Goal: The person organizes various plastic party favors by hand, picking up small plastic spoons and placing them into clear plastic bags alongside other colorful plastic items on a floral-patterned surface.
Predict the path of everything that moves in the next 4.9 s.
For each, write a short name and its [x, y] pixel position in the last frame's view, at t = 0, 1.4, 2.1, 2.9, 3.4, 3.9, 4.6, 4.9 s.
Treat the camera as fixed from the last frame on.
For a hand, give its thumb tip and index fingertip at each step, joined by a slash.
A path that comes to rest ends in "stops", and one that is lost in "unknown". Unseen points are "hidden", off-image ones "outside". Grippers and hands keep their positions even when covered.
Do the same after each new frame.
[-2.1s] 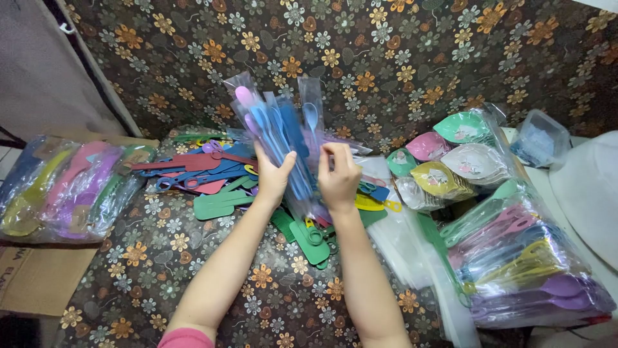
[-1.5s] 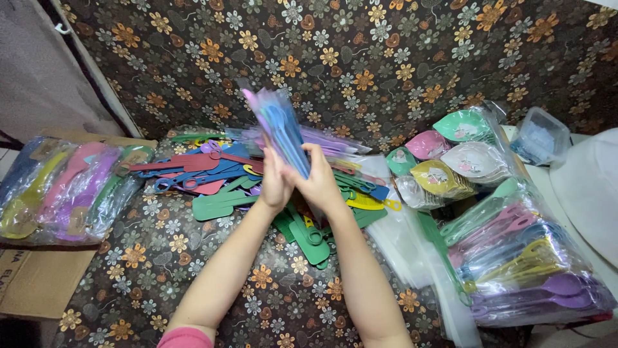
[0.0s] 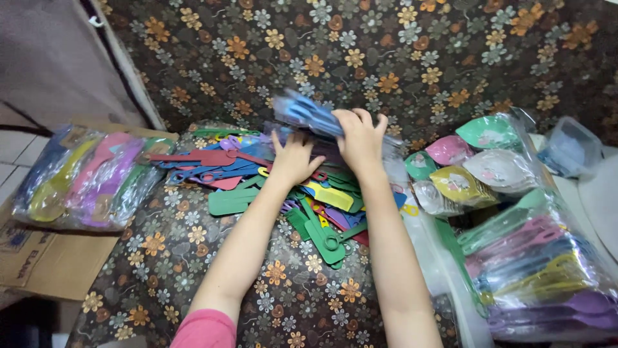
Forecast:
bundle of bagged blue and pink spoons: [323, 119] [333, 133] stops
clear plastic sleeve: hidden [387, 172] [452, 141] [341, 150] [321, 147] [293, 140] [276, 152] [269, 146]
left hand: [324, 158]/[314, 142] [364, 186]/[367, 181] [350, 167]/[356, 161] [337, 152]/[340, 140] [299, 127]/[293, 107] [265, 115]/[276, 105] [251, 109]/[262, 111] [247, 107]/[246, 102]
right hand: [339, 137]/[335, 115] [398, 175]/[406, 169] [476, 147]/[481, 145] [345, 160]/[356, 135] [350, 166]/[350, 151] [348, 185]/[344, 181] [319, 208]/[319, 208] [308, 206]/[308, 207]

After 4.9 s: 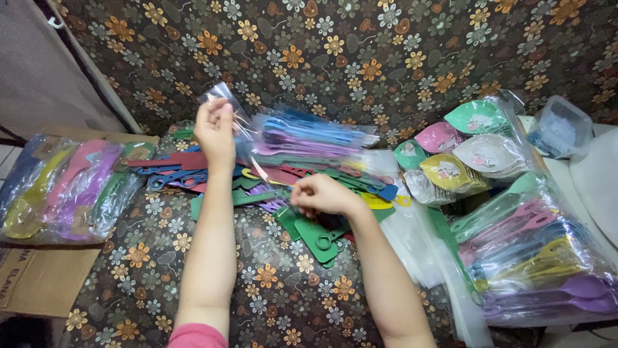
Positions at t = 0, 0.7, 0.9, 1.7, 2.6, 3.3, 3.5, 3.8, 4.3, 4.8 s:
clear plastic sleeve: [251, 145] [201, 127] [196, 128] [281, 204] [284, 203] [282, 203] [277, 198] [279, 200] [282, 197] [283, 198]
long purple plastic spoon: hidden [259, 204] [258, 201] [374, 155] [369, 154] [367, 153] [369, 158] [380, 151] [381, 150] [376, 153]
left hand: [226, 105]/[225, 100] [180, 106]/[194, 106] [177, 106]/[191, 106] [309, 200]/[314, 189] [312, 195]/[310, 186] [311, 194]/[311, 185] [312, 184]/[309, 180] [318, 171]/[316, 175] [320, 177]/[317, 169] [321, 177]/[319, 172]
right hand: [296, 204]/[295, 205] [266, 210]/[272, 206] [270, 207]/[277, 204] [420, 134]/[412, 135] [411, 133]/[403, 134] [409, 133]/[401, 133] [410, 132]/[402, 133] [428, 138]/[420, 135] [432, 138]/[424, 135] [423, 136]/[416, 134]

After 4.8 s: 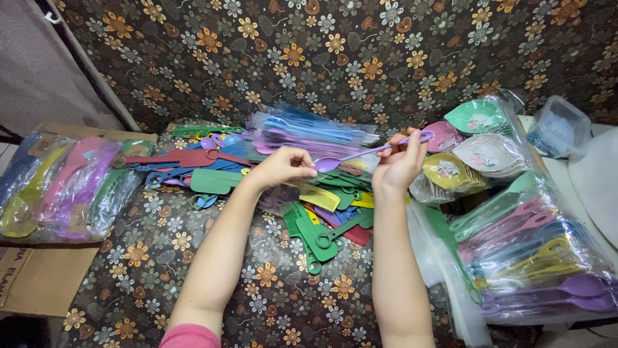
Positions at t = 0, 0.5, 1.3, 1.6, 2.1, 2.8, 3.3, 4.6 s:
clear plastic sleeve: [280, 195] [281, 196] [316, 149] [317, 173] [311, 182] [312, 177] [312, 170] [250, 114]
long purple plastic spoon: [373, 151] [353, 155] [378, 143] [368, 150] [363, 152] [355, 150] [349, 152] [285, 131]
left hand: [317, 175]/[316, 169] [318, 173]/[320, 168] [286, 140]/[298, 142] [303, 180]/[313, 166] [306, 175]/[314, 180] [307, 175]/[312, 172] [304, 162]/[320, 151] [230, 106]/[236, 107]
right hand: [420, 133]/[412, 131] [389, 128]/[383, 129] [425, 133]/[417, 132] [406, 129]/[398, 128] [399, 128]/[392, 127] [385, 128]/[387, 121] [383, 129]/[384, 122] [337, 153]/[335, 150]

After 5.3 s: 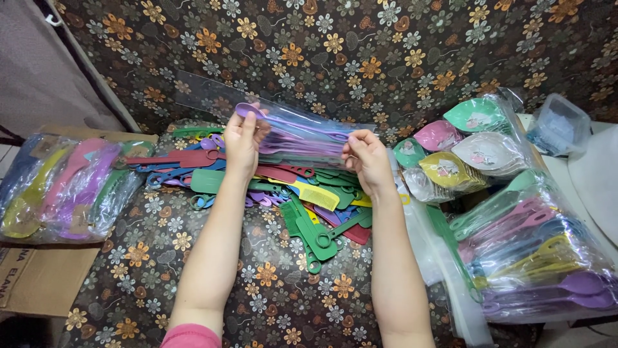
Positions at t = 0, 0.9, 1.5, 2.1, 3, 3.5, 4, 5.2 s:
clear plastic sleeve: [261, 114] [275, 120] [284, 125] [310, 127] [308, 133] [313, 131] [310, 121] [307, 142]
long purple plastic spoon: [293, 126] [287, 123] [284, 126] [313, 124] [309, 131] [313, 129] [312, 121] [307, 142]
left hand: [251, 111]/[256, 103] [268, 119]/[275, 113] [284, 131]/[286, 117] [230, 110]/[228, 99] [243, 114]/[248, 107] [260, 117]/[263, 121] [258, 118]/[221, 89] [270, 135]/[268, 131]
right hand: [350, 138]/[349, 136] [342, 142]/[345, 136] [336, 148]/[334, 137] [370, 134]/[363, 123] [378, 136]/[369, 141] [384, 136]/[370, 133] [346, 141]/[357, 122] [343, 144]/[338, 142]

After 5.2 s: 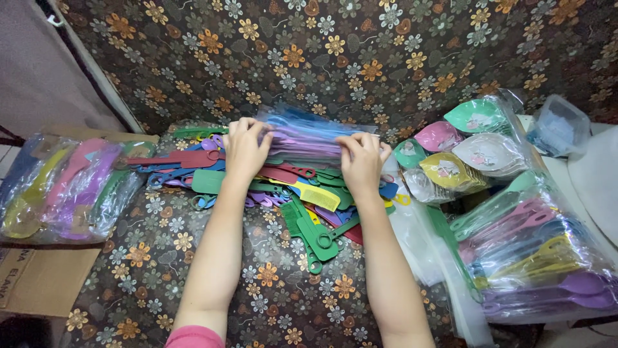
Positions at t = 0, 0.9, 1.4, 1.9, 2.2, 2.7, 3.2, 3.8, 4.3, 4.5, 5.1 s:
clear plastic sleeve: hidden hidden [377, 160] [382, 153] [410, 116] [298, 139] [261, 131] [238, 152] [233, 141] [231, 143] [208, 138]
long purple plastic spoon: hidden hidden hidden hidden hidden hidden hidden hidden [269, 200] [269, 198] [301, 161]
left hand: [270, 136]/[268, 132] [279, 140]/[279, 134] [273, 125]/[274, 120] [273, 125]/[279, 121] [296, 151]/[308, 159] [287, 134]/[285, 106] [239, 112]/[251, 98] [207, 110]/[218, 109] [227, 112]/[237, 123] [225, 113]/[232, 128] [192, 109]/[210, 119]
right hand: [343, 145]/[338, 143] [330, 148]/[327, 138] [383, 166]/[388, 158] [412, 140]/[414, 140] [417, 138]/[420, 138] [305, 170]/[313, 157] [319, 172]/[318, 163] [275, 198]/[274, 191] [280, 205]/[287, 196] [277, 201]/[284, 194] [335, 142]/[334, 149]

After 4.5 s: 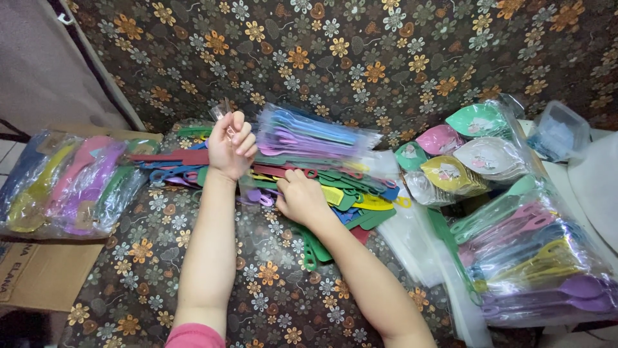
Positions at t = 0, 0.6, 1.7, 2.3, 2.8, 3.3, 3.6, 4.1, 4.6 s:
clear plastic sleeve: [235, 143] [211, 137] [215, 171] [218, 158] [248, 208] [271, 205] [269, 209] [271, 205] [273, 203]
long purple plastic spoon: [270, 198] [303, 162] [308, 159] [336, 143] [366, 145] [375, 146] [375, 146] [371, 152] [380, 145]
left hand: [229, 113]/[236, 128] [197, 109]/[214, 118] [175, 135]/[167, 138] [182, 113]/[194, 111] [293, 157]/[301, 162] [312, 168]/[313, 175] [313, 171]/[313, 179] [315, 172]/[315, 176] [316, 173]/[316, 172]
right hand: [279, 201]/[286, 194] [337, 143]/[336, 150] [342, 138]/[340, 146] [377, 133]/[375, 135] [409, 135]/[408, 136] [421, 136]/[418, 139] [422, 137]/[419, 140] [415, 134]/[413, 136] [424, 141]/[425, 140]

